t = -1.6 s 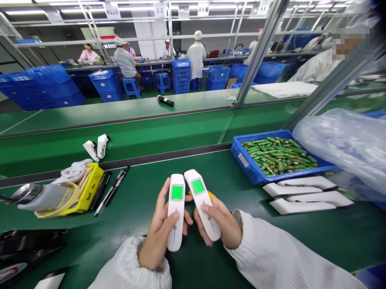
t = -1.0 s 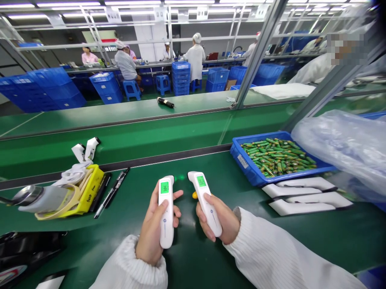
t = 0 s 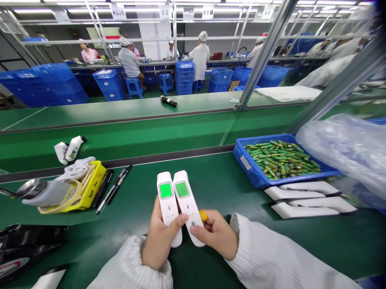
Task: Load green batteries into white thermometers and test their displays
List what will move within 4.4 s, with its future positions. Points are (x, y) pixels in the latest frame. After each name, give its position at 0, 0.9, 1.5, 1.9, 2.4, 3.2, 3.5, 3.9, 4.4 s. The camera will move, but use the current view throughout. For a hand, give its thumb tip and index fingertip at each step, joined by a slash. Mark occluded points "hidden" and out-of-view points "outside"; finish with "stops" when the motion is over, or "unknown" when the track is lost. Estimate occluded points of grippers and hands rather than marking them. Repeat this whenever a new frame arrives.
white thermometer: (169, 208) (170, 209) (172, 211) (173, 212) (179, 216) (178, 214) (181, 213) stops
white thermometer: (189, 208) (189, 209) (190, 210) (191, 211) (200, 209) (201, 211) (202, 210) (206, 209) (206, 209)
left hand: (187, 210)/(175, 196) (189, 210)/(179, 201) (189, 212)/(179, 204) (191, 215)/(181, 205) (195, 219)/(185, 200) (192, 216)/(186, 202) (189, 211)/(188, 198) (188, 216)/(191, 195) (188, 214)/(190, 194)
right hand: (189, 227)/(190, 231) (188, 226)/(192, 232) (182, 233)/(192, 245) (181, 237)/(194, 250) (178, 246)/(173, 228) (182, 242)/(175, 215) (183, 236)/(179, 231) (186, 237)/(181, 230) (187, 239)/(177, 217)

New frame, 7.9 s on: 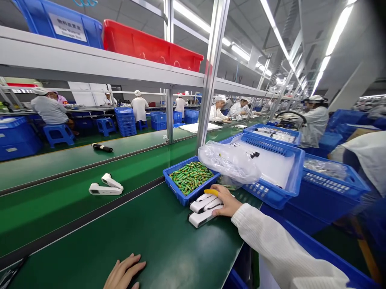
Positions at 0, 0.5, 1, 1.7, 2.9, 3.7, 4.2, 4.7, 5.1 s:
white thermometer: (204, 218) (161, 261) (128, 275) outside outside outside (11, 229) (75, 242) (68, 244)
white thermometer: (200, 205) (152, 242) stops
white thermometer: (205, 197) (159, 231) (159, 224) stops
white thermometer: (213, 205) (166, 246) (171, 241) stops
pair of green batteries: hidden hidden hidden hidden (44, 274) (23, 271) (48, 252) hidden hidden
right hand: (210, 217)/(205, 191) (161, 261)/(162, 225) (179, 184)/(182, 180) (179, 182)/(175, 181) (29, 279)/(50, 277) outside/(64, 267) (136, 180)/(137, 182) (174, 184)/(170, 180) (172, 183)/(171, 181)

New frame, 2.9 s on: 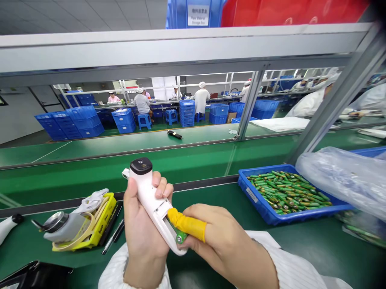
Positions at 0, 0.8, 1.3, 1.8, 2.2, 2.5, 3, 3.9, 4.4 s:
white thermometer: (156, 206) (161, 202) (178, 194) (172, 208) stops
white thermometer: (231, 246) (231, 246) (231, 246) (231, 246) (231, 246) (238, 246) (188, 183) (179, 222) (167, 209)
pair of green batteries: (182, 235) (178, 229) (177, 216) hidden hidden hidden hidden hidden hidden
pair of green batteries: hidden hidden hidden hidden hidden hidden (251, 162) (224, 196) (197, 232)
left hand: (136, 177)/(150, 182) (137, 172)/(159, 161) (171, 168)/(171, 159) (174, 192)/(174, 192) (205, 232)/(210, 224) (216, 252)/(229, 246) (186, 178)/(177, 155) (152, 184)/(169, 178) (141, 180)/(157, 170)
right hand: (180, 236)/(181, 238) (169, 253)/(188, 236) (231, 177)/(227, 178) (255, 191)/(248, 185) (252, 189)/(251, 187) (253, 182)/(253, 180) (259, 157)/(251, 151) (196, 239)/(200, 245) (197, 244)/(192, 231)

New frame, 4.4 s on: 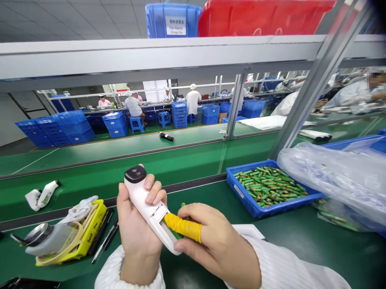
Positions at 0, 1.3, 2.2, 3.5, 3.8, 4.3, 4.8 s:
white thermometer: (152, 210) (156, 210) (179, 203) hidden hidden hidden hidden
white thermometer: (250, 231) (250, 231) (250, 231) (193, 190) (184, 188) (191, 197) (185, 196)
pair of green batteries: hidden hidden hidden (237, 167) (221, 199) (220, 208) (221, 209)
left hand: (126, 184)/(141, 173) (125, 180)/(148, 170) (182, 202)/(184, 189) (196, 189)/(197, 176) (183, 176)/(189, 171) (194, 187)/(186, 174) (191, 193)/(178, 173)
right hand: (178, 240)/(175, 229) (166, 259)/(174, 230) (245, 188)/(241, 178) (239, 156)/(239, 155) (213, 190)/(219, 183) (207, 202)/(212, 198) (206, 209)/(201, 209)

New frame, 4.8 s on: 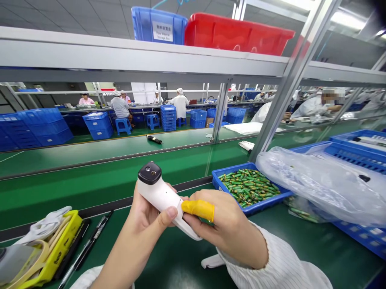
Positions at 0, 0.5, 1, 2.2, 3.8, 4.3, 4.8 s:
white thermometer: (167, 201) (168, 201) (161, 201) (154, 194) (164, 233) stops
bunch of white thermometers: (247, 145) (247, 145) (247, 145) (247, 145) (215, 151) (205, 153) (194, 151)
pair of green batteries: (203, 212) (204, 213) (190, 219) (180, 213) hidden hidden hidden
left hand: (173, 198)/(162, 177) (173, 196)/(160, 180) (164, 193)/(152, 177) (160, 196)/(153, 178) (217, 247)/(220, 232) unknown
right hand: (188, 214)/(183, 213) (194, 218)/(184, 210) (196, 221)/(185, 227) (176, 232)/(181, 206) (208, 163)/(210, 160) (203, 157)/(208, 152) (197, 158)/(197, 150)

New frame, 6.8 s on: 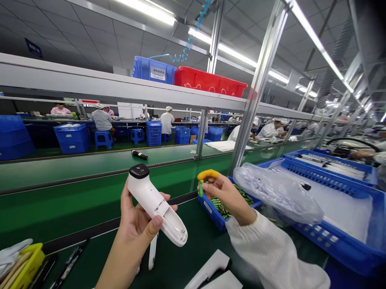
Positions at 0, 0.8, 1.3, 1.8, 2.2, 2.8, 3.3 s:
white thermometer: (157, 206) (159, 211) (155, 204) (154, 205) (160, 203) (180, 222) (168, 235)
pair of green batteries: (201, 188) (178, 225) (182, 218) (177, 224) (174, 223) hidden hidden
left hand: (164, 206)/(135, 177) (163, 213)/(143, 187) (163, 210)/(136, 183) (165, 216)/(144, 190) (163, 208)/(150, 182) (179, 230)/(179, 216) (212, 267)/(211, 257)
right hand: (200, 184)/(197, 179) (180, 229)/(178, 230) (182, 230)/(183, 218) (175, 243)/(173, 223) (173, 227)/(185, 225) (214, 206)/(210, 193) (207, 201)/(208, 198)

